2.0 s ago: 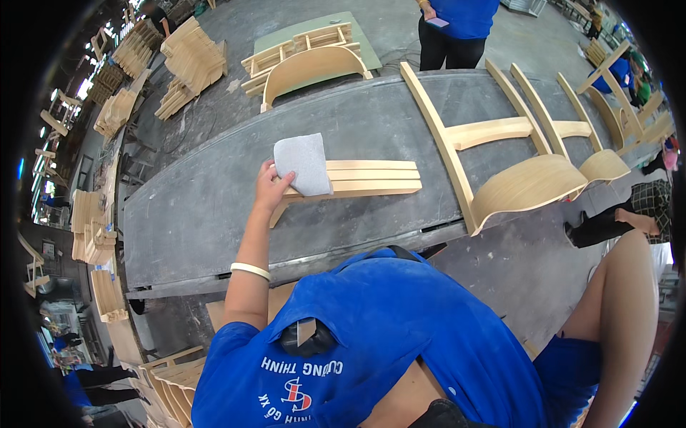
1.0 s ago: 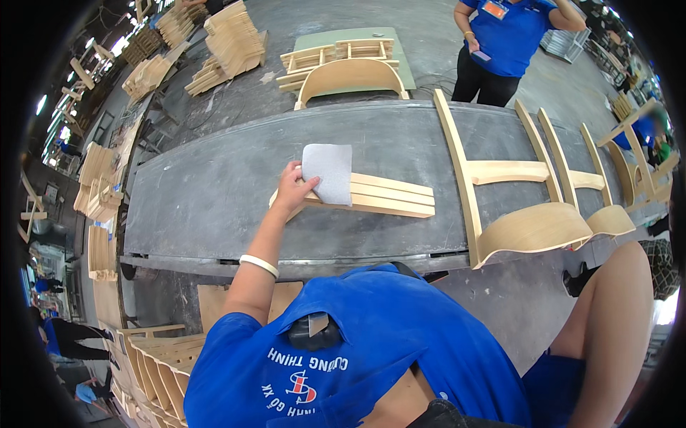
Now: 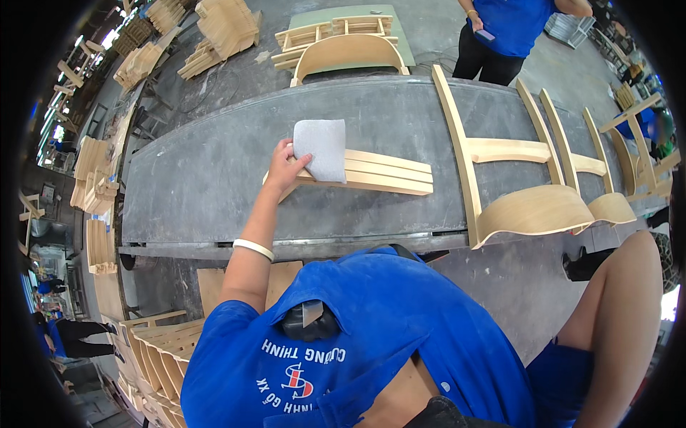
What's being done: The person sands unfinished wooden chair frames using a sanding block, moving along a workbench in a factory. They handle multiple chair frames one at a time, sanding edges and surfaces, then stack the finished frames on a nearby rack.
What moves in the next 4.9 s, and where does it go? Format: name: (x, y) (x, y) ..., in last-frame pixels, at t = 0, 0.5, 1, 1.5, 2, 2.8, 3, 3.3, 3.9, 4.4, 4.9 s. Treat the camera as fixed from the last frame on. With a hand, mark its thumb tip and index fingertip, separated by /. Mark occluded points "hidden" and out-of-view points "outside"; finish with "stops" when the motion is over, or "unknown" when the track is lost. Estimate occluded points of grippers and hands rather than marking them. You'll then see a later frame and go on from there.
grey folded sandpaper sheet: (320, 150) (319, 149) (320, 148) (319, 148) (382, 134) (343, 141) (346, 137) (363, 139) (355, 187) (319, 200) (232, 293)
bundle of L-shaped wooden chair parts: (357, 169) (357, 169) (357, 169) (357, 169) (324, 163) (298, 164) (300, 161) (300, 153) (273, 228) (251, 343) (187, 364)
left hand: (310, 158)/(306, 152) (309, 157)/(305, 152) (309, 158)/(305, 152) (307, 162)/(304, 154) (304, 160)/(292, 139) (316, 191)/(320, 180) (319, 173)/(328, 159) (302, 166)/(318, 149) (239, 251)/(259, 204) (204, 375)/(196, 328) (162, 393)/(147, 362)
right hand: outside outside (550, 257)/(513, 179) (322, 155)/(327, 152) (388, 146)/(391, 121) (349, 186)/(347, 149) (354, 185)/(353, 147) (366, 186)/(368, 147) (363, 249)/(361, 199) (343, 224)/(330, 216) (251, 297)/(258, 300)

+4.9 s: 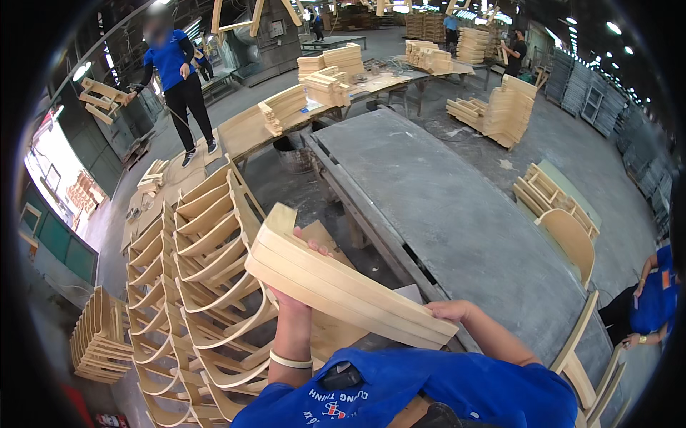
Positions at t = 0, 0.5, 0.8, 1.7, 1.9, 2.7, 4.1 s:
grey folded sandpaper sheet: (409, 294) (347, 248) (330, 201) (302, 144) (305, 126) (361, 122) (328, 134)
bundle of L-shaped wooden chair parts: (327, 287) (262, 231) (252, 182) (254, 138) (261, 118) (291, 80) (332, 90)
left hand: (255, 259)/(297, 231) (245, 202)/(262, 179) (255, 144)/(270, 131) (250, 131)/(254, 133) (258, 112)/(263, 113) (283, 76)/(288, 75) (308, 73)/(314, 79)
right hand: (430, 316)/(411, 318) (385, 271)/(354, 280) (366, 223)/(336, 226) (300, 156)/(304, 157) (300, 139)/(306, 138) (354, 125)/(356, 128) (324, 130)/(323, 139)

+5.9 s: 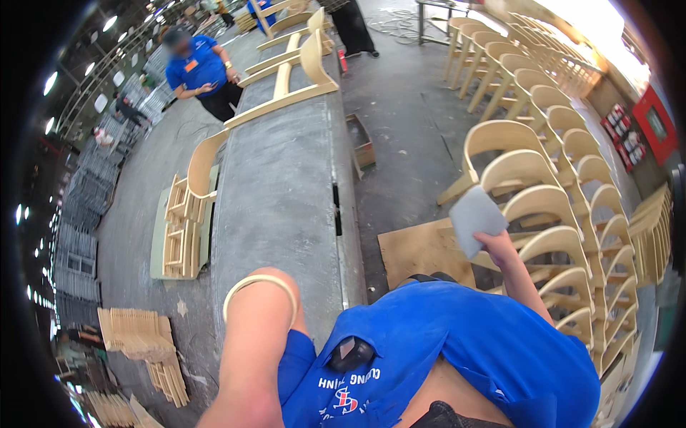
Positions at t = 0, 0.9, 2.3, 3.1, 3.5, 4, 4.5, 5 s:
grey folded sandpaper sheet: (476, 219) (441, 101) (379, 40) (330, 54) (319, 47) (322, 46) (321, 31) (326, 32)
wooden chair frame with curved backrest: (285, 83) (285, 83) (285, 99) (289, 78) (287, 84) (286, 80) (292, 49) (292, 49)
right hand: (476, 237)/(479, 219) (440, 105)/(441, 100) (382, 40)/(379, 41) (334, 52)/(328, 55) (324, 50)/(314, 46) (329, 50)/(321, 49) (326, 31)/(318, 32) (327, 28)/(322, 35)

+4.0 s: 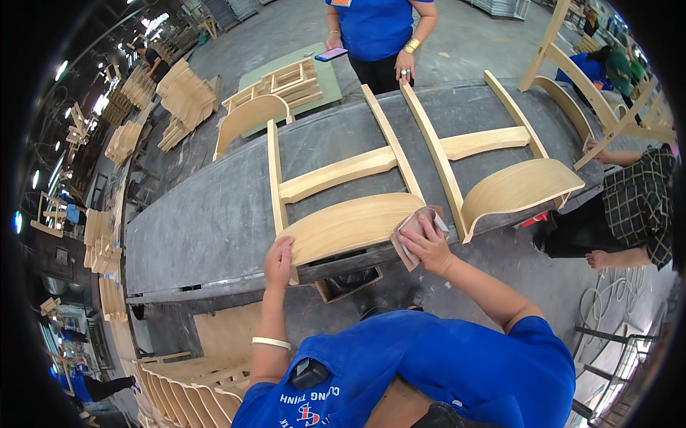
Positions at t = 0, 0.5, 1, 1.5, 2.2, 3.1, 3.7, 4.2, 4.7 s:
grey folded sandpaper sheet: (418, 235) (411, 243) (424, 252) (419, 260) (436, 233) (452, 239) (462, 186) (495, 150) (547, 103)
wooden chair frame with curved backrest: (339, 182) (350, 183) (350, 183) (350, 183) (339, 183) (337, 188) (324, 165) (305, 196) (320, 187)
left hand: (287, 247)/(291, 241) (341, 261)/(332, 237) (405, 263)/(405, 250) (403, 275)/(401, 259) (300, 284)/(283, 280) (288, 290)/(278, 284) (240, 276)/(232, 274) (204, 325)/(183, 311) (220, 311)/(206, 310)
right hand: (410, 252)/(396, 239) (409, 258)/(403, 235) (433, 253)/(420, 240) (431, 252)/(414, 249) (430, 236)/(432, 219) (442, 239)/(445, 234) (455, 196)/(463, 199) (492, 172)/(507, 175) (512, 127)/(513, 73)

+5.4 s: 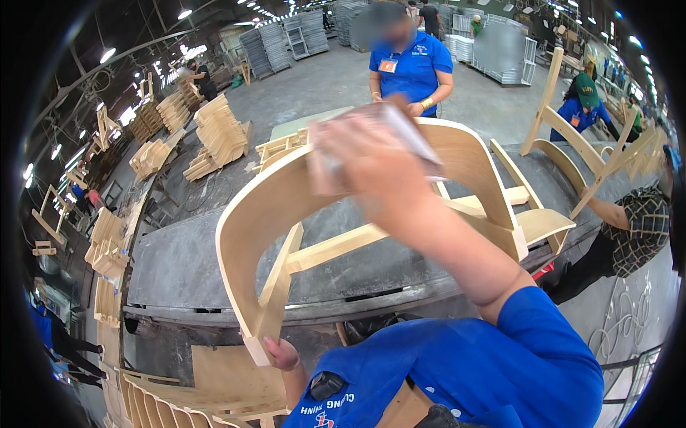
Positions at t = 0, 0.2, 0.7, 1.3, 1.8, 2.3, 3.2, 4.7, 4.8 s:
grey folded sandpaper sheet: (375, 144) (397, 133) (286, 166) (261, 173) (241, 222) (278, 272) (411, 216) (479, 118) (465, 104)
wooden chair frame with curved backrest: (348, 240) (358, 236) (325, 251) (337, 245) (357, 207) (369, 209) (317, 185) (340, 198) (340, 200)
left hand: (262, 337)/(245, 331) (269, 337)/(246, 329) (275, 333)/(250, 320) (271, 322)/(250, 311) (267, 313)/(246, 305) (238, 269)/(214, 263) (189, 189)/(162, 177) (317, 55)/(288, 47) (316, 54)/(286, 47)
right hand: (368, 167)/(342, 131) (379, 160)/(351, 132) (261, 203)/(236, 172) (251, 211)/(222, 198) (244, 266)/(212, 253) (299, 293)/(262, 290) (415, 224)/(397, 210) (477, 123)/(465, 98) (466, 119)/(457, 95)

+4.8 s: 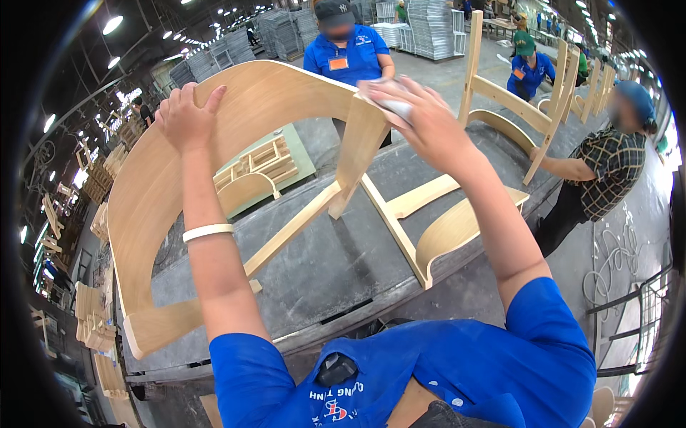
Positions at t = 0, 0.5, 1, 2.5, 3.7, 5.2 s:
grey folded sandpaper sheet: (388, 102) (395, 105) (403, 117) (451, 173) (431, 163) (391, 57)
wooden chair frame with curved backrest: (289, 227) (291, 228) (294, 230) (319, 240) (313, 241) (249, 265)
left hand: (224, 88)/(194, 88) (225, 91)/(196, 88) (223, 92)/(194, 89) (218, 106)/(197, 107) (215, 104)/(196, 105) (195, 319)/(165, 299)
right hand: (393, 119)/(377, 94) (389, 135)/(375, 113) (407, 138)/(390, 111) (451, 201)/(433, 169) (433, 191)/(423, 155) (384, 65)/(375, 52)

